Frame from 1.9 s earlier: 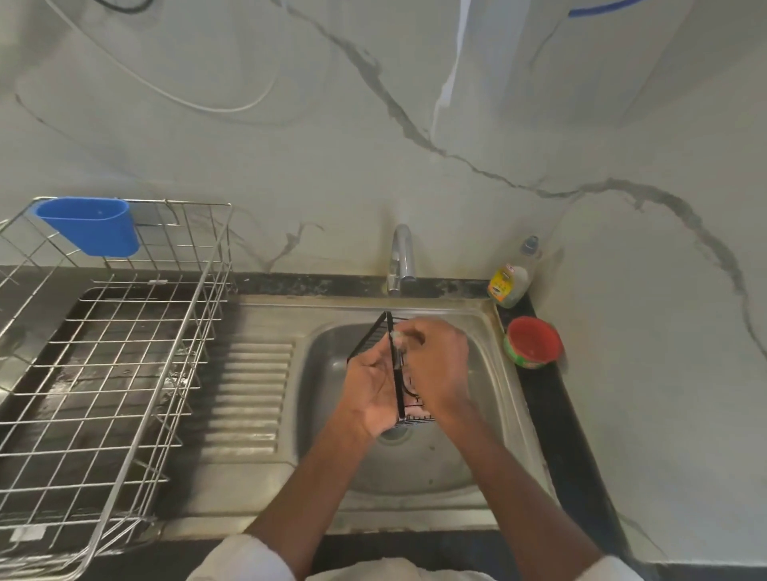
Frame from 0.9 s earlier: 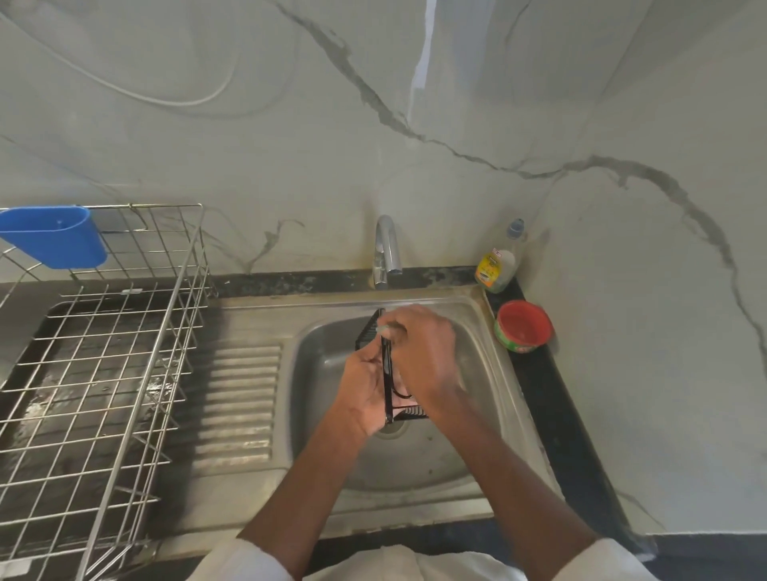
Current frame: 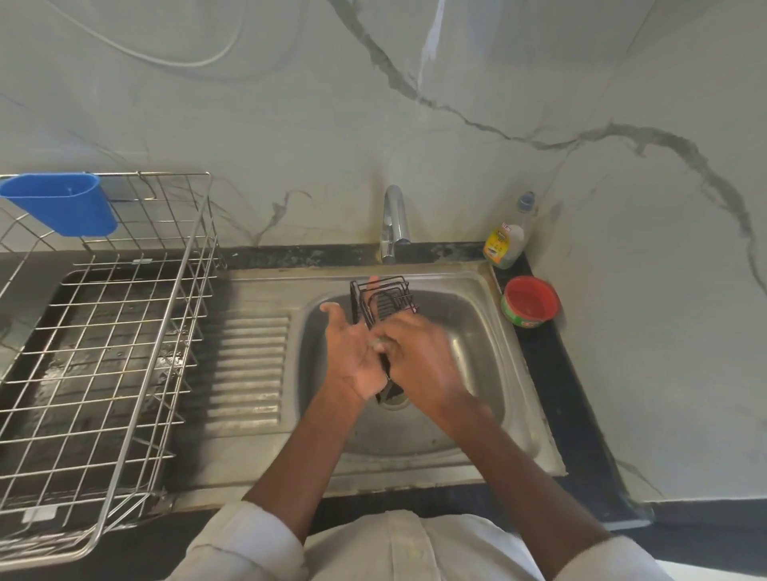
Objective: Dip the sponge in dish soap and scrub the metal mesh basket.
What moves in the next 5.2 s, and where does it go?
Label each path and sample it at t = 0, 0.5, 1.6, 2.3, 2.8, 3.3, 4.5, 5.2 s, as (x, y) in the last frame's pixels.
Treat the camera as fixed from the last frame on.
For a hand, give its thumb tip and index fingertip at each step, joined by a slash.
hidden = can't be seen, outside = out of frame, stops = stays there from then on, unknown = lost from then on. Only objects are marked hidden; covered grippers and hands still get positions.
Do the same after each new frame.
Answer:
black wire mesh basket: (382, 321) (380, 319) (398, 337) (401, 331) (406, 335) (409, 337) (397, 332) (384, 319)
small green sponge: (380, 345) (380, 354) (402, 292) (428, 283) (422, 283) (416, 283) (418, 295) (397, 333)
left hand: (332, 299)/(397, 303) (329, 302)/(394, 302) (384, 303)/(428, 309) (384, 298)/(411, 295) (391, 299)/(429, 304) (399, 302)/(438, 309) (385, 296)/(427, 302) (373, 297)/(407, 303)
right hand: (390, 343)/(373, 341) (396, 349)/(380, 339) (412, 297)/(390, 284) (428, 278)/(429, 269) (413, 282)/(413, 274) (410, 284)/(412, 271) (434, 299)/(420, 288) (409, 328)/(392, 327)

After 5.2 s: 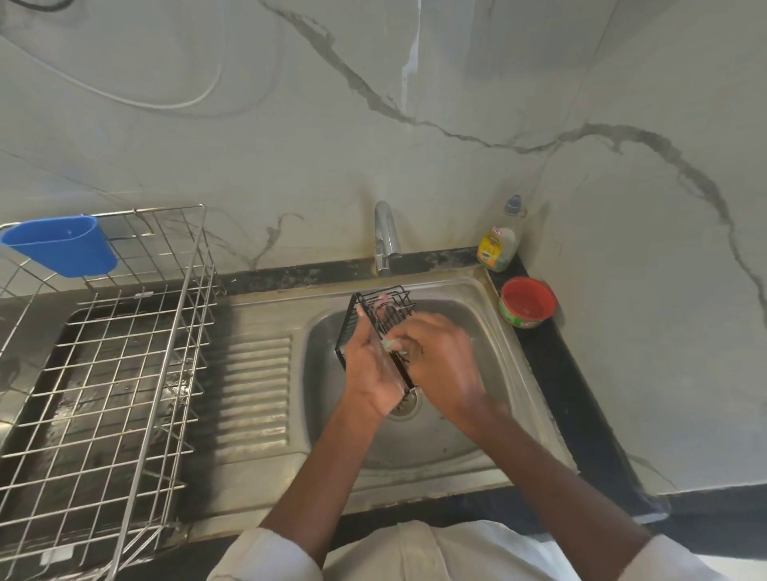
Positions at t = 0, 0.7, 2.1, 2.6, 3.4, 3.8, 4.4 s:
black wire mesh basket: (381, 333) (368, 357) (373, 354) (373, 348) stops
small green sponge: (394, 346) (381, 365) (402, 335) (393, 352) (368, 339) (391, 337) (389, 321)
left hand: (369, 312)/(402, 315) (343, 330)/(379, 325) (331, 318)/(384, 315) (336, 311)/(381, 307) (346, 314)/(386, 310) (328, 316)/(373, 304) (342, 314)/(383, 301)
right hand: (406, 340)/(390, 341) (394, 354)/(377, 352) (397, 329)/(388, 319) (395, 351)/(384, 347) (374, 344)/(364, 336) (395, 330)/(387, 324) (396, 319)/(387, 314)

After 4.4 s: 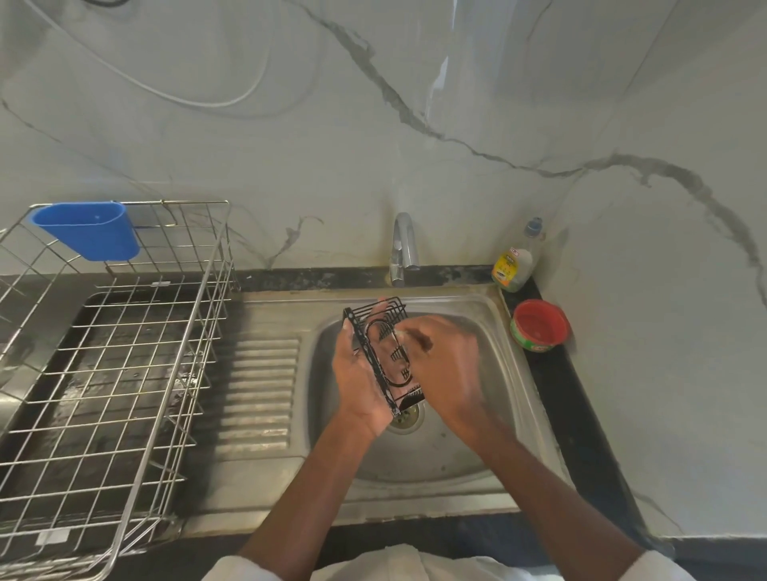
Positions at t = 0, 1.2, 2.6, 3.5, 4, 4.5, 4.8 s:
black wire mesh basket: (383, 357) (393, 355) (353, 363) (367, 362) (378, 383) (390, 383) (383, 359)
small green sponge: (403, 333) (410, 295) (388, 379) (364, 395) (365, 316) (383, 312) (409, 331)
left hand: (357, 322)/(398, 313) (360, 315)/(406, 313) (308, 346)/(360, 331) (344, 343)/(383, 343) (377, 333)/(414, 340) (373, 342)/(420, 350) (340, 326)/(391, 321)
right hand: (410, 332)/(402, 326) (417, 289)/(407, 280) (405, 391)/(388, 378) (381, 388)/(364, 380) (387, 320)/(365, 307) (396, 315)/(381, 303) (432, 330)/(410, 318)

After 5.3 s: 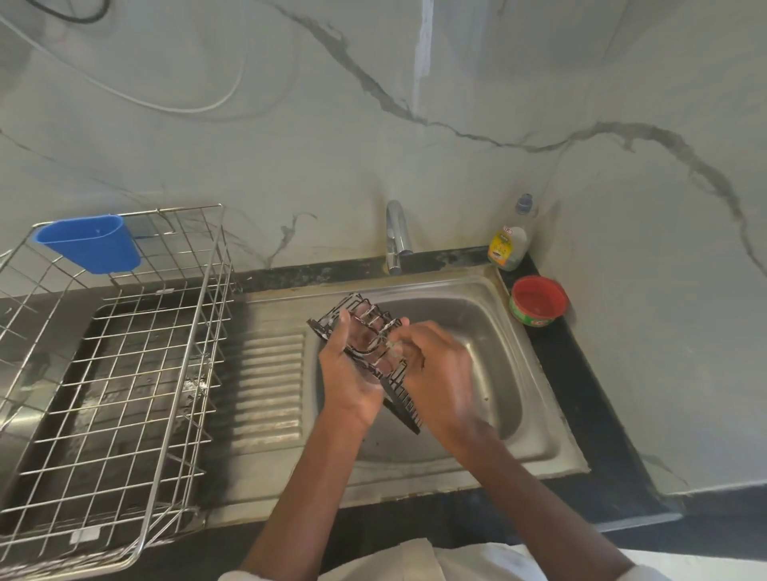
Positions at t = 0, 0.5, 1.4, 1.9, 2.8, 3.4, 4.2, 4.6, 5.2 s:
black wire mesh basket: (369, 349) (359, 326) (388, 331) (379, 338) (385, 370) (376, 345) (391, 345) (390, 358) (347, 340)
small green sponge: (397, 345) (376, 333) (416, 348) (389, 317) (371, 318) (370, 341) (366, 363) (353, 343) (390, 321)
left hand: (353, 309)/(375, 314) (343, 305)/(368, 299) (342, 324)/(361, 318) (349, 321)/(373, 321) (320, 309)/(384, 318) (340, 325)/(365, 318) (328, 356)/(352, 334) (328, 348)/(353, 333) (322, 329)/(351, 325)
right hand: (416, 342)/(399, 336) (400, 330)/(385, 318) (415, 347)/(406, 337) (394, 323)/(386, 313) (369, 323)/(354, 323) (390, 339)/(375, 332) (392, 363)/(380, 355) (372, 335)/(359, 327) (372, 340)/(354, 334)

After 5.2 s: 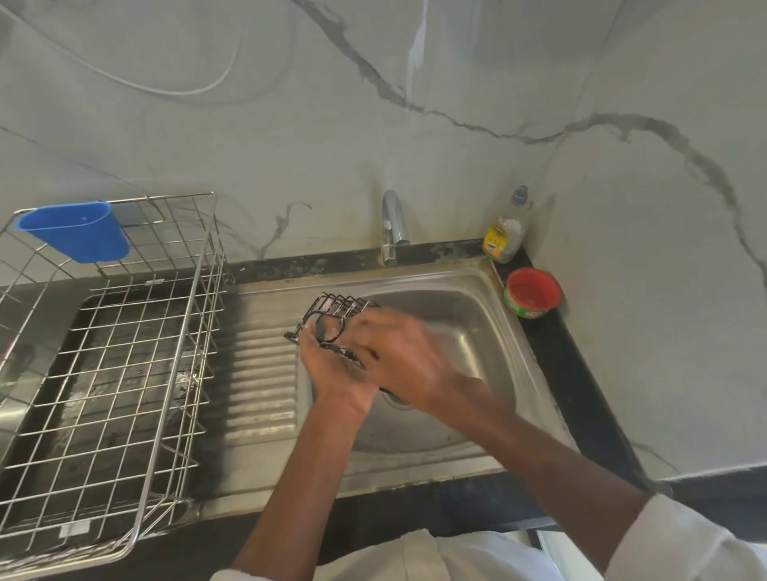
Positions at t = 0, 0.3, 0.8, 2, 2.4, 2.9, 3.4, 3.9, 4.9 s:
black wire mesh basket: (344, 329) (381, 342) (387, 330) (417, 317) (414, 321) (413, 332) (413, 341) (446, 349) (406, 356)
small green sponge: (387, 310) (406, 299) (412, 313) (466, 275) (452, 293) (445, 328) (481, 337) (387, 316) (419, 348)
left hand: (319, 318)/(348, 314) (323, 316)/(349, 311) (325, 310)/(349, 301) (349, 297)/(359, 308) (355, 308)/(358, 311) (347, 323)/(352, 329) (345, 330)/(348, 340) (365, 329)/(373, 337) (335, 339)/(335, 357)
right hand: (369, 329)/(352, 323) (410, 309)/(395, 289) (418, 305)/(407, 307) (475, 275)/(464, 267) (454, 299)/(444, 285) (466, 334)/(448, 321) (489, 346)/(475, 333) (407, 315)/(389, 310) (430, 351)/(415, 341)

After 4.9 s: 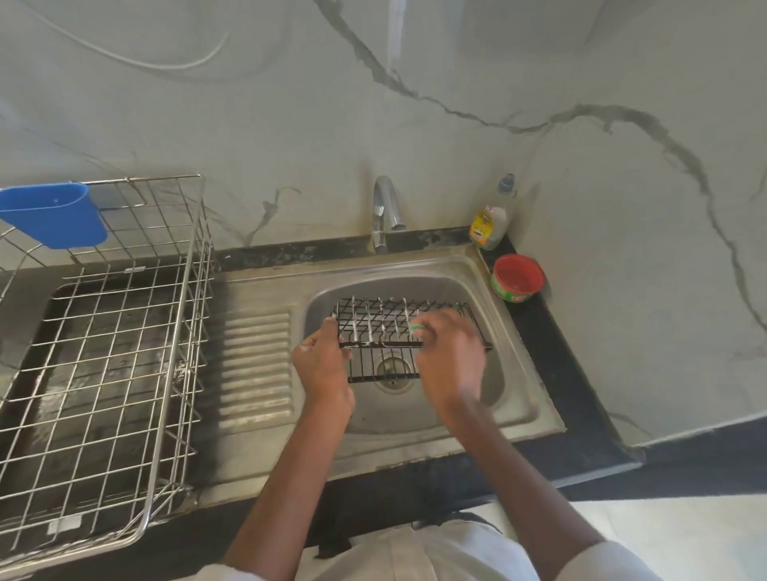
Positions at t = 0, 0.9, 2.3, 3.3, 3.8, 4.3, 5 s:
black wire mesh basket: (405, 338) (427, 329) (449, 323) (434, 328) (441, 335) (431, 333) (421, 334)
small green sponge: (418, 329) (477, 315) (428, 316) (416, 342) (438, 318) (470, 314) (443, 303)
left hand: (334, 323)/(337, 339) (364, 317)/(369, 328) (379, 306)/(387, 312) (364, 321)/(371, 329) (374, 316)/(381, 322) (368, 306)/(375, 310) (365, 249)/(368, 280)
right hand: (429, 332)/(414, 322) (485, 320)/(474, 312) (449, 323)/(437, 315) (440, 343)/(429, 335) (450, 324)/(439, 320) (468, 319)/(465, 319) (444, 300)/(433, 305)

